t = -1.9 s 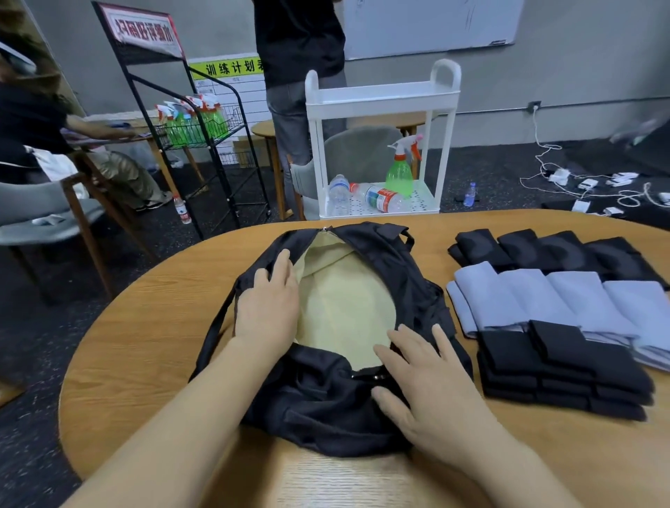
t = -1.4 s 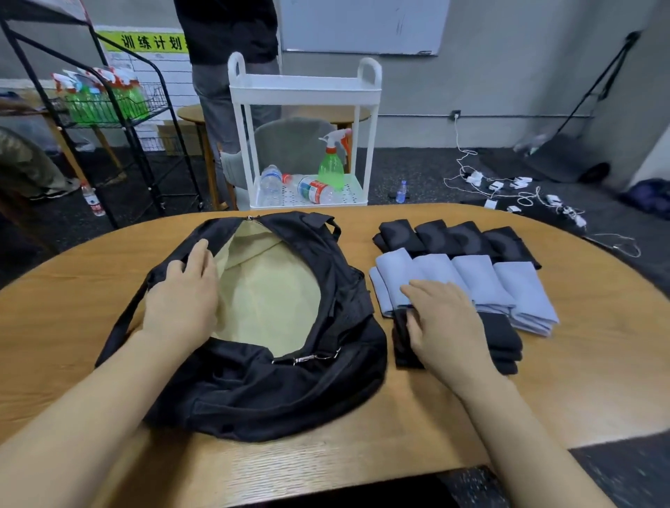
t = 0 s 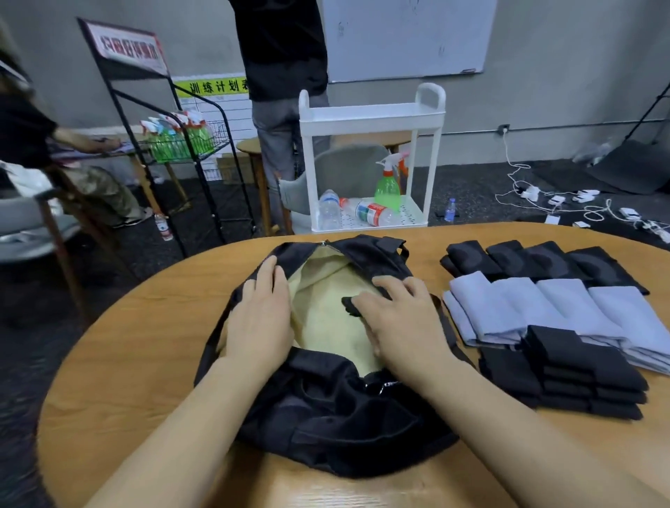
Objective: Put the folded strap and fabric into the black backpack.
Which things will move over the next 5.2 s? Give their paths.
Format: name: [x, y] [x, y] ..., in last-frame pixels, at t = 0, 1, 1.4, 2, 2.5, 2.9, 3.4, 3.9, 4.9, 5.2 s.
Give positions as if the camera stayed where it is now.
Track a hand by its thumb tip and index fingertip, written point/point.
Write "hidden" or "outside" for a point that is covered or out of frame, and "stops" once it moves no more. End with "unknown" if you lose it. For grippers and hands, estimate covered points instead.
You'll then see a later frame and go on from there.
black backpack: [330, 361] [318, 345] [317, 338] [318, 337] [320, 335] [322, 348] [322, 347] [333, 348] [316, 343] [314, 344]
folded black strap: [354, 305] [315, 284] [304, 278] [307, 278] [298, 279] [303, 285] stops
folded black strap: [509, 370] [509, 370] [509, 370] [509, 370] [509, 370] [509, 370] [509, 370] [503, 368] [323, 277] [321, 277]
left hand: [274, 312]/[275, 257] [259, 314]/[281, 276] [263, 305]/[274, 257] [262, 306]/[267, 255] [258, 307]/[264, 254] [263, 319]/[262, 265] [270, 337]/[267, 286] [272, 328]/[272, 278] [267, 312]/[274, 253] [267, 309]/[271, 254]
right hand: [386, 335]/[370, 320] [299, 309]/[295, 276] [297, 312]/[285, 274] [293, 309]/[291, 271] [295, 294]/[297, 264] [323, 293]/[316, 260] [516, 416]/[500, 377] [527, 447]/[512, 414] [328, 291]/[322, 264] [333, 292]/[323, 258]

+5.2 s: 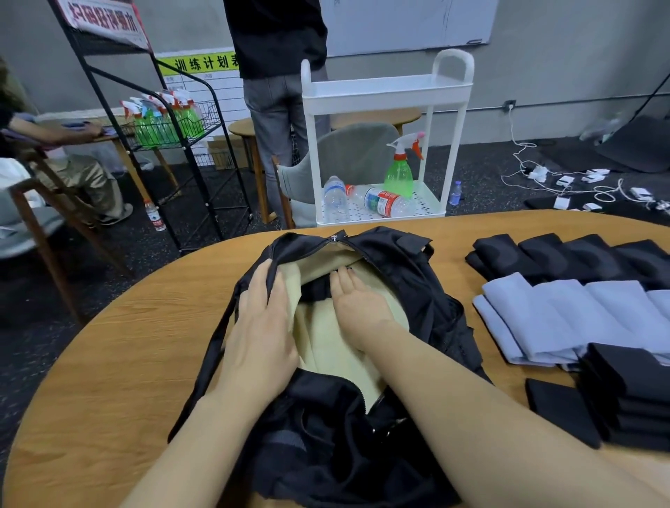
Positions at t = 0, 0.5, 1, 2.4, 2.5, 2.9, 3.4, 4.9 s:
black backpack: [335, 372] [345, 367] [349, 370] [341, 363] [342, 363] [345, 367] [347, 368] [361, 372]
folded black strap: [561, 410] [561, 410] [557, 426] [370, 268] [370, 266] [372, 273] [371, 271] [363, 277]
folded black strap: [631, 369] [631, 369] [631, 369] [631, 369] [631, 369] [631, 369] [631, 369] [525, 377]
left hand: [276, 330]/[278, 264] [287, 352]/[288, 286] [297, 369]/[292, 298] [284, 340]/[298, 265] [284, 339]/[297, 265] [287, 335]/[296, 261] [289, 340]/[294, 264] [299, 366]/[297, 298]
right hand: [349, 301]/[337, 261] [501, 410]/[484, 383] [581, 502]/[569, 475] [369, 287]/[367, 259] [369, 287]/[368, 257] [362, 312]/[353, 276] [366, 307]/[357, 270] [541, 403]/[530, 373]

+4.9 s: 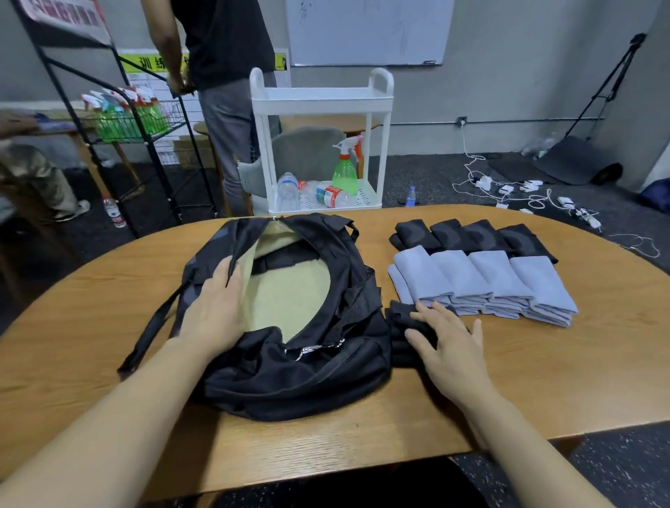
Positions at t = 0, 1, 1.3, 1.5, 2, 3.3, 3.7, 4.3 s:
black backpack: [288, 319] [262, 322] [267, 323] [270, 324] [276, 317] [261, 321] [263, 320] [271, 328]
folded black strap: [409, 315] [250, 288] stops
folded black strap: [480, 327] [480, 327] [480, 327] [480, 327] [480, 327] [290, 290] [277, 274] [276, 279]
left hand: [236, 314]/[236, 259] [211, 290]/[212, 236] [211, 298]/[214, 243] [213, 309]/[217, 251] [220, 318]/[223, 263] [213, 301]/[212, 233] [218, 299]/[219, 233] [217, 316]/[220, 256]
right hand: [411, 327]/[410, 309] [266, 296]/[254, 280] [261, 286]/[248, 267] [274, 282]/[257, 250] [395, 327]/[396, 303] [294, 295]/[290, 297] [281, 287]/[273, 279] [347, 305]/[349, 286]

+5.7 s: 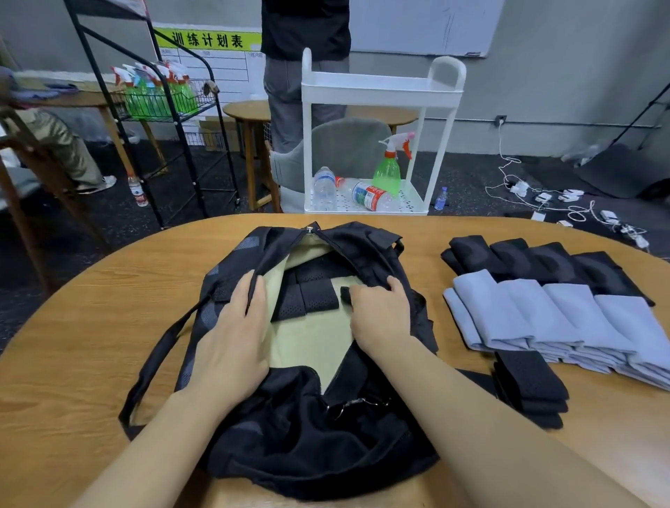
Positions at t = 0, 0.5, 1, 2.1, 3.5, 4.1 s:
black backpack: [314, 361] [315, 361] [316, 356] [317, 350] [311, 353] [319, 347]
folded black strap: [531, 375] [531, 375] [531, 375] [512, 375] [296, 338] [296, 338]
folded black strap: [479, 382] [479, 382] [479, 382] [479, 382] [479, 382] [477, 417]
right hand: [366, 302]/[357, 304] [363, 293]/[352, 286] [379, 303]/[359, 292] [532, 402]/[529, 401] [372, 341]/[359, 333] [498, 457]/[478, 456]

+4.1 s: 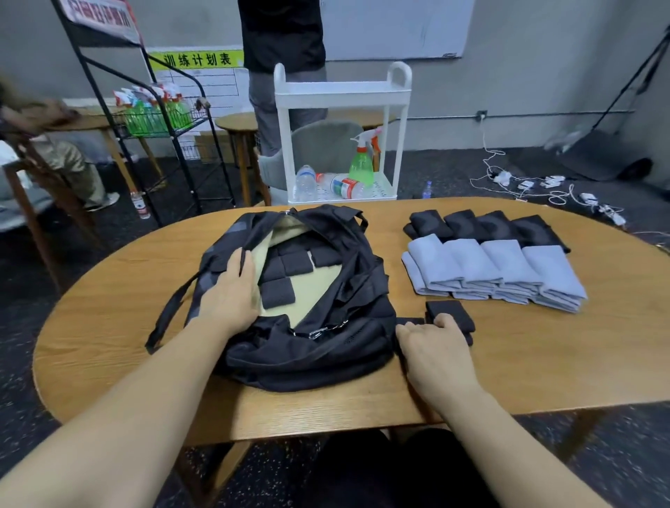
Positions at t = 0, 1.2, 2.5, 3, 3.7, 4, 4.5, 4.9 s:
folded black strap: [409, 330] [302, 282] [307, 286] stops
folded black strap: [450, 315] [450, 315] [346, 254] [327, 271] [331, 274] stops
folded black strap: [466, 339] [466, 339] [466, 339] [466, 339] [466, 339] [455, 334] [438, 326] [417, 288]
right hand: [430, 362]/[410, 357] [310, 296]/[304, 290] [352, 261]/[354, 268] [346, 279]/[341, 288] [341, 276]/[332, 264] [364, 275]/[363, 277] [439, 337]/[432, 321] [421, 293]/[406, 277]

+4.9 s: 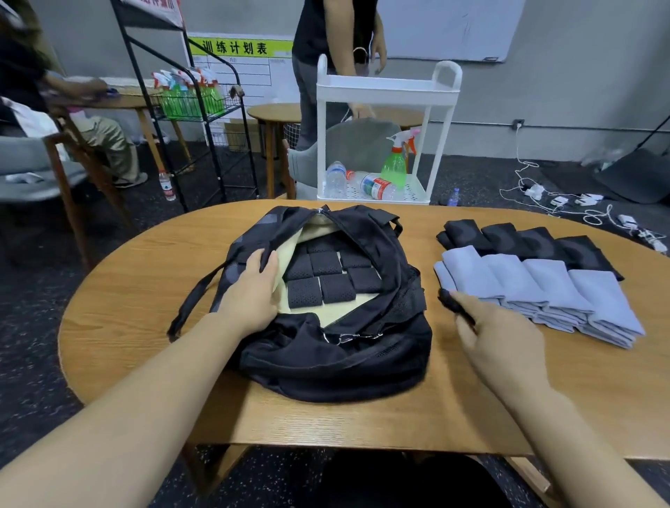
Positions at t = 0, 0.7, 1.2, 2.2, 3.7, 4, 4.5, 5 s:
black backpack: [325, 306] [315, 313] [315, 315] [312, 314] [315, 315] [318, 312] [343, 307] [334, 312]
folded black strap: [454, 304] [294, 312] [297, 319] [298, 313] [301, 322] [301, 322] hidden hidden
left hand: [267, 297]/[272, 247] [257, 284]/[264, 231] [262, 298]/[263, 238] [242, 296]/[264, 230] [254, 305]/[268, 240] [272, 297]/[268, 240] [274, 273]/[273, 210] [296, 215]/[299, 220]
right hand: [459, 310]/[443, 291] [308, 312]/[309, 321] [308, 344]/[306, 341] [307, 319]/[304, 327] [316, 303]/[337, 273] [326, 319]/[344, 340] [406, 267]/[433, 284] [354, 225]/[354, 221]

